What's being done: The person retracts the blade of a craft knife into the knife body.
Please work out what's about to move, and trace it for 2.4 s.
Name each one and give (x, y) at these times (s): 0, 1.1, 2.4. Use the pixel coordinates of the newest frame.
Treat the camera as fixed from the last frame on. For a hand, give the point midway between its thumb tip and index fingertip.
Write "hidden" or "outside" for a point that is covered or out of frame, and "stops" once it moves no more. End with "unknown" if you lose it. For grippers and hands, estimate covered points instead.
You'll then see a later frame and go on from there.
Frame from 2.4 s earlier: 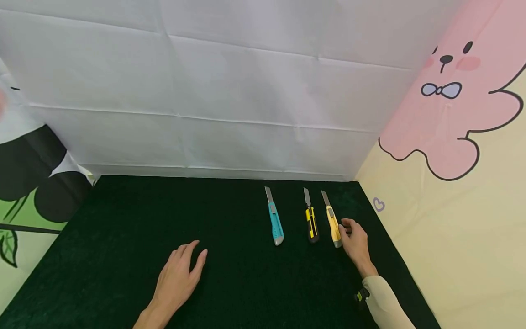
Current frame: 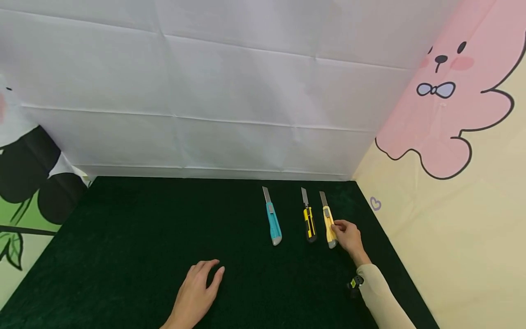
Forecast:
left hand: (214, 265) (217, 266) (227, 263)

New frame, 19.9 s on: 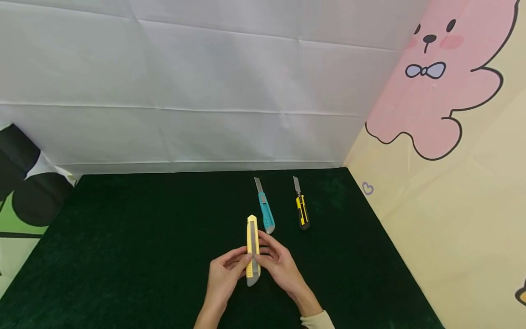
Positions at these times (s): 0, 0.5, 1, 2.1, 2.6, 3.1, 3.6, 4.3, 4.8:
pale yellow craft knife with grey end: (253, 250) (246, 253) (234, 247) (224, 257) (222, 257) stops
left hand: (242, 248) (235, 250) (224, 244) (214, 254) stops
right hand: (249, 241) (243, 243) (231, 237) (220, 247) (219, 250) (221, 249) (231, 239) (247, 227) (257, 219)

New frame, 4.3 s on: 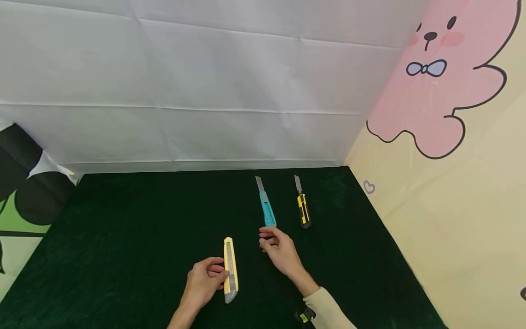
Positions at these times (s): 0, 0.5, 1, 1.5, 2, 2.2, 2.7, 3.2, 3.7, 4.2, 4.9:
right hand: (254, 234) (263, 225) (269, 220) (275, 216) (283, 209) (286, 206) (292, 203) (298, 201) (300, 202) (300, 203) (298, 206)

